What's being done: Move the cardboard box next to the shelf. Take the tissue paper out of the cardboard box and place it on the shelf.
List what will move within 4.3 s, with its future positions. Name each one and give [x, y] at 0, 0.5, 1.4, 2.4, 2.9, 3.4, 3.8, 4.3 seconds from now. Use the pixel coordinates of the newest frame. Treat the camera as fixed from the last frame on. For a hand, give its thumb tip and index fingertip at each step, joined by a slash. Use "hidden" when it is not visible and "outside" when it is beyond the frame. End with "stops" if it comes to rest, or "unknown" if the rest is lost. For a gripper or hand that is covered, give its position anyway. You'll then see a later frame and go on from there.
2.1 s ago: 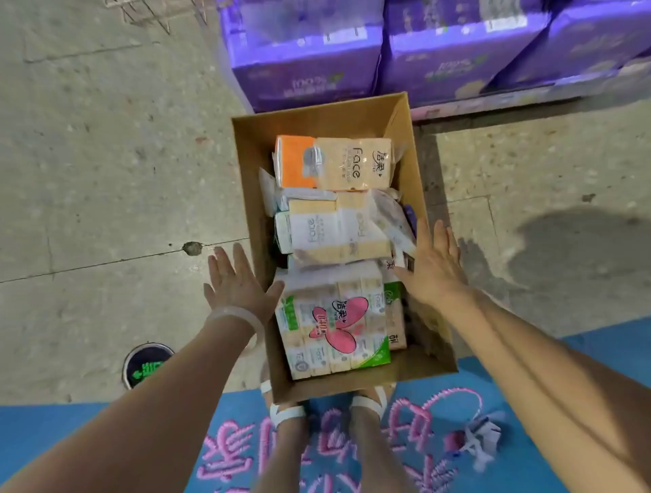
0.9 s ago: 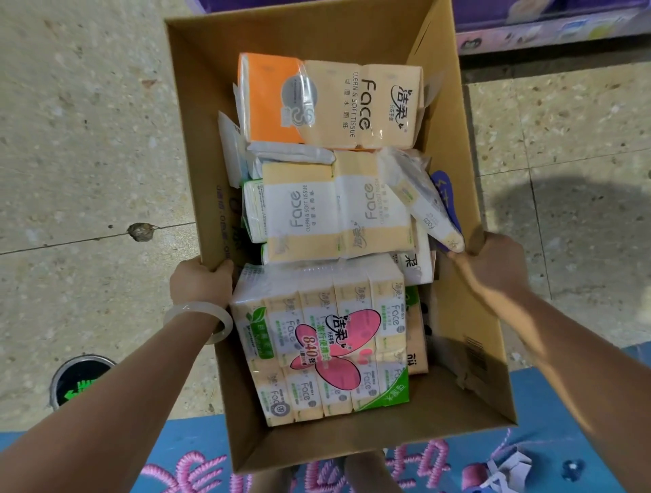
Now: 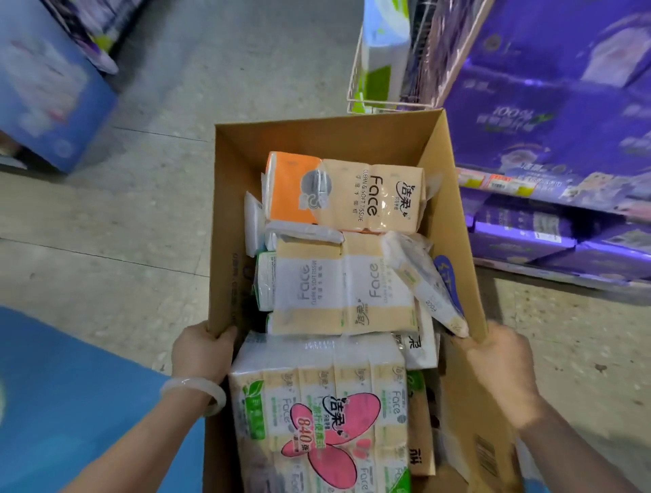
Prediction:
open cardboard box: [346, 325] [204, 236] outside outside outside outside outside outside
pink butterfly tissue multipack: [323, 427] [156, 342] outside outside outside outside outside outside
orange and peach tissue multipack: [344, 195] [193, 61] outside outside outside outside outside outside
small white tissue pack with barcode: [427, 283] [300, 159] outside outside outside outside outside outside
small yellow and white tissue pack: [376, 283] [244, 170] outside outside outside outside outside outside
left hand: [230, 325]/[226, 345] [47, 241]/[36, 258] outside outside unknown
right hand: [458, 331]/[462, 336] [351, 215]/[355, 221] outside outside unknown

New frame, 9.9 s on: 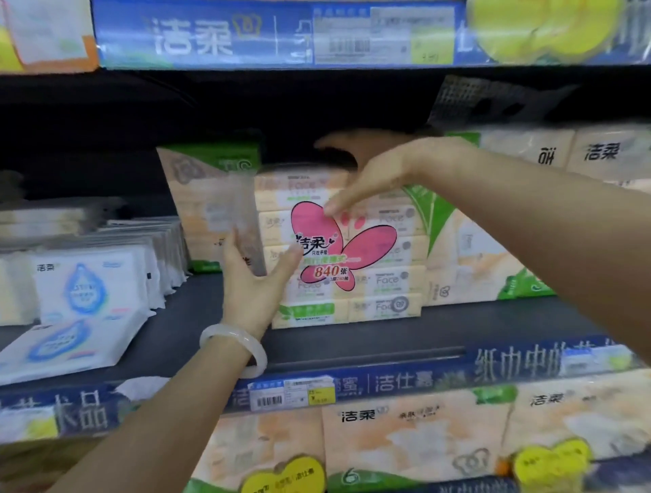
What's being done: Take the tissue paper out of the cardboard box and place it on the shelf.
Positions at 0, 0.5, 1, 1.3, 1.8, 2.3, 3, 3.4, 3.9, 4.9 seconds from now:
pink butterfly tissue multipack: [344, 247] [368, 258] hidden hidden hidden hidden hidden hidden hidden hidden
left hand: [312, 247]/[242, 224] [626, 452]/[576, 360] outside outside outside outside outside outside outside outside
right hand: [321, 213]/[319, 146] [625, 425]/[618, 375] outside outside outside outside outside outside outside outside

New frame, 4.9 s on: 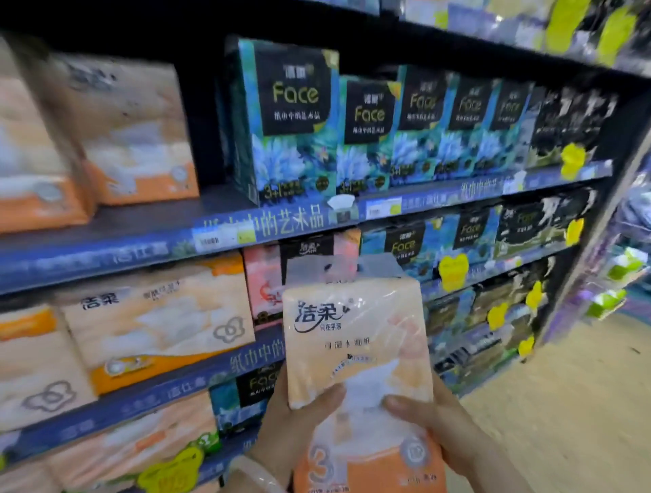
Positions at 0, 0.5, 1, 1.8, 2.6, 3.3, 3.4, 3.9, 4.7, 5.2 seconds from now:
orange and peach tissue multipack: [361, 391] [90, 267] [21, 122] [133, 135] [139, 143] [129, 135] [126, 134] [114, 139] stops
left hand: [349, 385]/[319, 348] [45, 274]/[5, 242] outside [122, 152]/[17, 43] [125, 202]/[65, 103] [121, 200]/[62, 108] [126, 205]/[63, 109] [195, 229]/[156, 151] outside/[295, 487] outside
right hand: [391, 431]/[376, 362] [70, 346]/[131, 231] [43, 147]/[89, 117] [165, 153]/[175, 130] [156, 193]/[175, 169] [136, 185]/[202, 133] [147, 190]/[206, 128] [186, 236]/[223, 163] outside/[395, 476] outside

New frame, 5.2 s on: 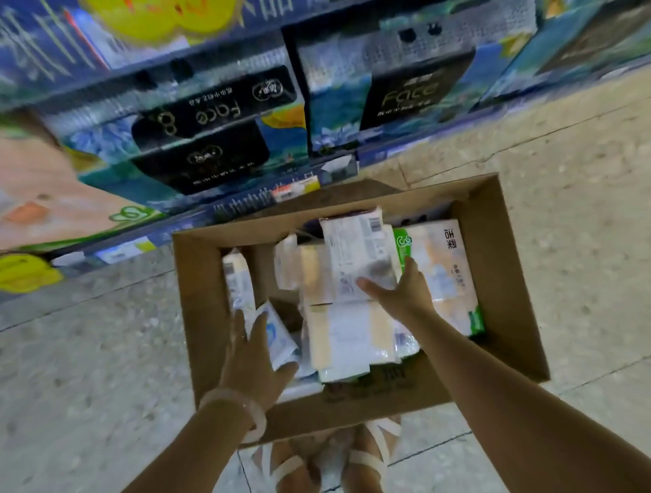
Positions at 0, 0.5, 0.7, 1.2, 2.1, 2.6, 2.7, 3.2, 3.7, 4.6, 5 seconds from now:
small white tissue pack with barcode: [358, 254] [369, 250] [395, 265] [401, 269] hidden hidden hidden hidden hidden hidden hidden
small yellow and white tissue pack: [328, 272] [328, 272] [328, 272] [341, 273] hidden hidden hidden hidden hidden hidden hidden
left hand: [300, 352]/[263, 300] [325, 309]/[293, 276] [332, 320]/[298, 288] [347, 265]/[305, 258] unknown
right hand: [357, 279]/[404, 256] [361, 253]/[394, 249] [383, 270]/[423, 253] [391, 277]/[418, 267] unknown

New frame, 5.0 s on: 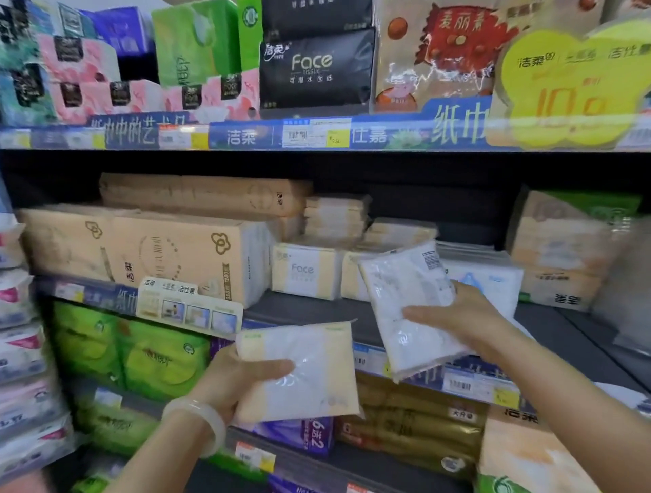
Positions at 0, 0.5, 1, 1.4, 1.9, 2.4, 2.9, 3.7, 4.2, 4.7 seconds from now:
small white tissue pack with barcode: [412, 308] [377, 279] [378, 285] [370, 282] [375, 280] stops
small yellow and white tissue pack: [297, 372] [298, 332] [291, 326] [291, 321] [300, 299] [300, 274] [306, 274] [310, 257] [304, 274] [309, 275]
left hand: [293, 372]/[289, 350] [294, 332]/[296, 313] [286, 324]/[291, 311] [288, 323]/[289, 303] [295, 297]/[295, 285] [301, 273]/[296, 258] [306, 286]/[283, 233] [316, 233]/[304, 229] [301, 290]/[294, 233] [307, 292]/[297, 239]
right hand: [403, 314]/[411, 296] [368, 290]/[379, 261] [372, 295]/[370, 252] [351, 283]/[360, 244] [316, 333]/[321, 312] [307, 303]/[317, 306] [319, 298]/[336, 303] [316, 272]/[339, 261] [315, 272]/[323, 246] [305, 288]/[317, 242]

